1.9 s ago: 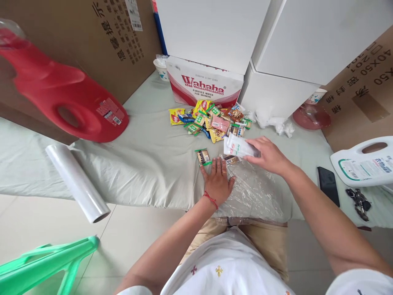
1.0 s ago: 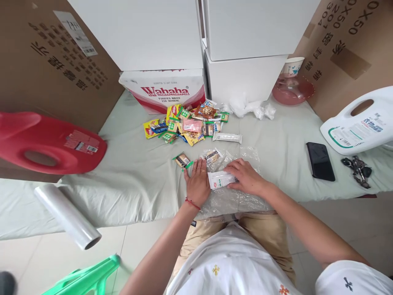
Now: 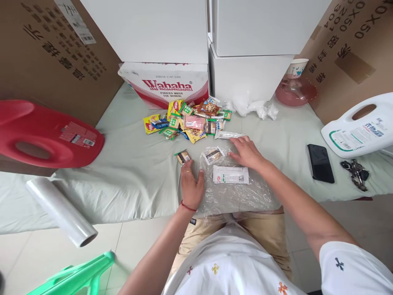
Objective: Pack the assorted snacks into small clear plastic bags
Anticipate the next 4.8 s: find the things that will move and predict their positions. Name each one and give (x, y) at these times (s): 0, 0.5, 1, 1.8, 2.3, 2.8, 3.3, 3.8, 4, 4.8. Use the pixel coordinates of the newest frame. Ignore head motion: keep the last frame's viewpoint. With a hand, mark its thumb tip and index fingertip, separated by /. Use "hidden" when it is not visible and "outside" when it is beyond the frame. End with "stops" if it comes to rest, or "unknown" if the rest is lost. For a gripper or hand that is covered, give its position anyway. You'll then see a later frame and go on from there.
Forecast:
clear plastic film piece: (236, 187) (236, 189) (230, 190) (242, 192) (242, 191) (238, 191) (228, 178) (234, 176) (236, 176) (253, 174)
left hand: (200, 170)/(193, 159) (198, 177)/(197, 160) (180, 179)/(185, 182) (218, 188)/(233, 182) (217, 188)/(233, 183) (217, 190)/(231, 185) (204, 169)/(210, 164) (204, 170)/(205, 171) (203, 171)/(197, 166) (227, 169)/(230, 173)
right hand: (229, 154)/(229, 141) (231, 167)/(226, 170) (237, 194)/(229, 190) (254, 165)/(254, 163) (262, 173)/(260, 166) (252, 207)/(242, 208) (237, 165)/(237, 169) (247, 168)/(244, 163) (265, 157)/(260, 153) (226, 181)/(222, 158)

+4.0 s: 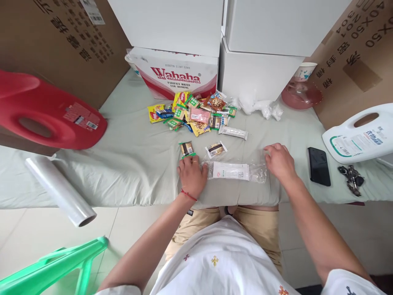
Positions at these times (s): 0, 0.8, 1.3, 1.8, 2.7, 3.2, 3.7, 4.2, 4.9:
white snack packets: (231, 171) (232, 170) (234, 169) (238, 169) (234, 170) (242, 167) (241, 168) (238, 172) (231, 174)
clear plastic film piece: (236, 171) (254, 171) (249, 169) (247, 169) (236, 168) (242, 166) (241, 168) (237, 172) (231, 174)
left hand: (204, 164)/(199, 158) (228, 164)/(231, 168) (227, 170)/(224, 152) (232, 174)/(233, 165) (233, 173)/(235, 166) (235, 177)/(244, 167) (238, 171)/(238, 161) (243, 179)/(233, 167) (235, 181)/(231, 173)
right hand: (266, 155)/(262, 151) (226, 176)/(224, 153) (234, 172)/(227, 168) (262, 164)/(264, 157) (239, 164)/(237, 167) (234, 178)/(231, 169) (232, 196)/(231, 180) (241, 177)/(235, 166) (236, 174)/(232, 168)

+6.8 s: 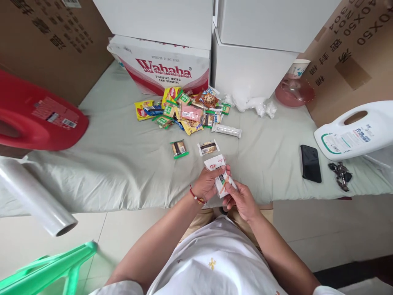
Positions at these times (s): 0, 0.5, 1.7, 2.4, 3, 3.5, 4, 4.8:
white snack packets: (220, 175) (281, 157) (290, 92) stops
clear plastic film piece: (220, 175) (281, 157) (290, 92) stops
clear plastic film piece: hidden hidden (258, 106) (213, 169) (215, 173) (218, 181) (216, 174) (226, 183)
left hand: (229, 168)/(226, 163) (201, 176)/(204, 171) (174, 187)/(166, 187) (219, 173)/(218, 177) (201, 173)/(198, 175) (205, 173)/(196, 175) (212, 160)/(211, 151) (210, 147)/(207, 154)
right hand: (225, 184)/(223, 188) (294, 148)/(299, 156) (256, 101)/(255, 101) (216, 177)/(221, 178) (232, 165)/(234, 167) (233, 166)/(232, 167) (233, 176)/(227, 175) (250, 194)/(239, 196)

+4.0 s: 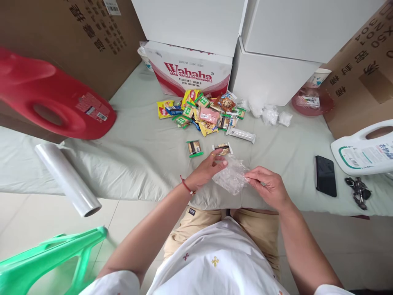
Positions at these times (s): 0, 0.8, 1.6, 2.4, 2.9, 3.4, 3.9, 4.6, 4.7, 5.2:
clear plastic film piece: (231, 175) (239, 185) (233, 180) (235, 181) (249, 174) (251, 180) (244, 187) (240, 183) (240, 183) (236, 187)
white-edged cracker packet: (223, 149) (223, 149) (223, 149) (223, 149) (223, 149) (223, 149) (222, 150) (223, 143) (222, 142) (226, 176)
left hand: (229, 162)/(226, 153) (227, 149)/(222, 156) (214, 151)/(213, 158) (207, 150)/(209, 157) (210, 151)/(214, 156) (212, 156)/(212, 149) (228, 190)/(224, 168) (217, 204)/(217, 168) (216, 204)/(217, 168) (216, 202)/(213, 164)
right hand: (248, 180)/(242, 178) (263, 199)/(253, 200) (263, 229)/(254, 224) (264, 188)/(262, 189) (293, 170)/(296, 166) (224, 211)/(218, 198) (229, 147)/(226, 144) (220, 148)/(219, 137) (222, 149)/(218, 139) (228, 183)/(220, 172)

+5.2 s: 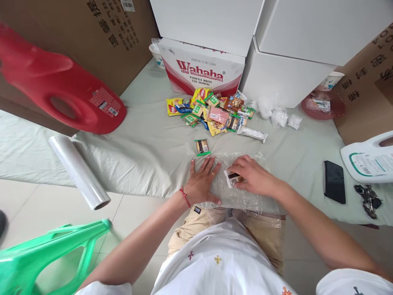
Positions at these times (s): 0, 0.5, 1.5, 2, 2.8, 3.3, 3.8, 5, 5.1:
green-edged cracker packet: (202, 147) (202, 148) (232, 180) (230, 183) (233, 182) stops
green-edged cracker packet: (232, 123) (232, 123) (232, 123) (232, 123) (232, 123) (240, 122) (233, 179) (234, 172) (234, 172)
left hand: (222, 203)/(221, 164) (213, 200)/(210, 167) (213, 199)/(211, 166) (213, 199)/(211, 166) (213, 199)/(210, 166) (213, 199)/(210, 166) (212, 199)/(211, 165) (210, 167)/(214, 169) (208, 173)/(211, 179)
right hand: (236, 184)/(228, 173) (204, 149)/(196, 149) (237, 186)/(233, 176) (235, 190)/(232, 180) (245, 137)/(243, 137) (238, 125)/(241, 126) (235, 182)/(235, 177) (250, 162)/(247, 164) (252, 170)/(248, 173)

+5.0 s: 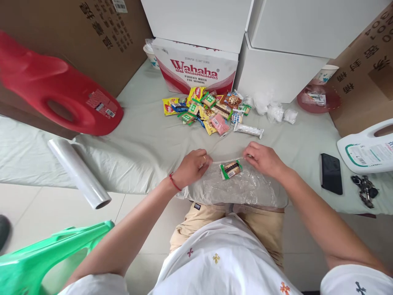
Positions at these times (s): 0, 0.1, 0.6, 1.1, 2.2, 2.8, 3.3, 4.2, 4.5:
clear plastic film piece: (238, 182) (237, 183) (235, 183) (244, 182) (224, 172) (236, 169) stops
left hand: (207, 163)/(211, 166) (205, 170)/(209, 175) (201, 175)/(210, 176) (219, 180)/(233, 179) (226, 188)/(208, 161) (211, 171)/(224, 163) (210, 171)/(217, 160) (211, 170)/(208, 173) (211, 170)/(208, 172)
right hand: (247, 157)/(244, 159) (249, 164)/(245, 168) (249, 173)/(242, 177) (246, 214)/(243, 199) (231, 159)/(233, 164) (240, 154)/(241, 153) (258, 166)/(252, 161) (266, 168)/(263, 162) (262, 166)/(259, 166)

